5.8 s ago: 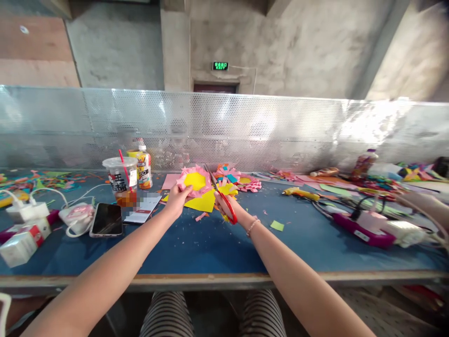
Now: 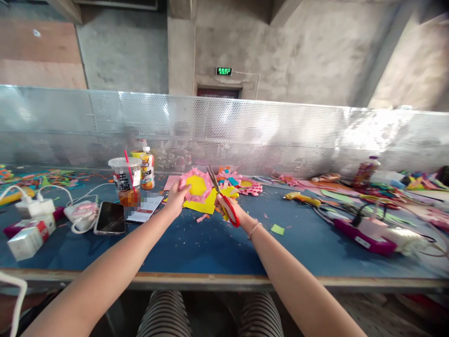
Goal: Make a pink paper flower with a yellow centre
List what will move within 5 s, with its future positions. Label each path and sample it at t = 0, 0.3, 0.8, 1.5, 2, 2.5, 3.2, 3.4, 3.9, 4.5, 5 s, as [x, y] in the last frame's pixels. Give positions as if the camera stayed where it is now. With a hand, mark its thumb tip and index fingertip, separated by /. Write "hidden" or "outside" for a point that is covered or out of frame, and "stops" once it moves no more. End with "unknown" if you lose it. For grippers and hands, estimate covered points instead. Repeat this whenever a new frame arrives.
right hand: [218, 195]/[217, 206] [217, 197]/[218, 207] [216, 197]/[217, 208] [216, 197]/[219, 207] [215, 198]/[219, 207] [214, 199]/[220, 207] [213, 199]/[220, 208] [213, 199]/[220, 208] [213, 200]/[219, 208] [211, 202]/[219, 209] [216, 197]/[223, 207]

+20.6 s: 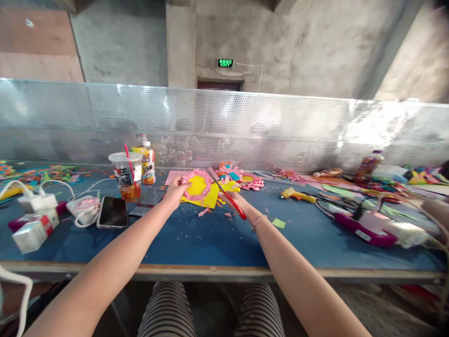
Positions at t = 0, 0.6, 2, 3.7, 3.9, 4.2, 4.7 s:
pink paper flower with yellow centre: [196, 185] [199, 186] [200, 188] [210, 186] [205, 181] [197, 172] [203, 178]
red-handled scissors: [227, 194] [226, 194] [226, 194] [233, 183] [234, 182] [228, 193] [232, 190]
left hand: [192, 184]/[190, 179] [195, 184]/[192, 180] [195, 186]/[194, 181] [204, 192]/[200, 187] [200, 187]/[196, 184] [195, 179]/[190, 177] [201, 186]/[196, 182]
right hand: [217, 194]/[225, 202] [217, 195]/[224, 203] [216, 197]/[225, 203] [225, 187]/[230, 186] [224, 185]/[229, 186] [218, 191]/[221, 197] unknown

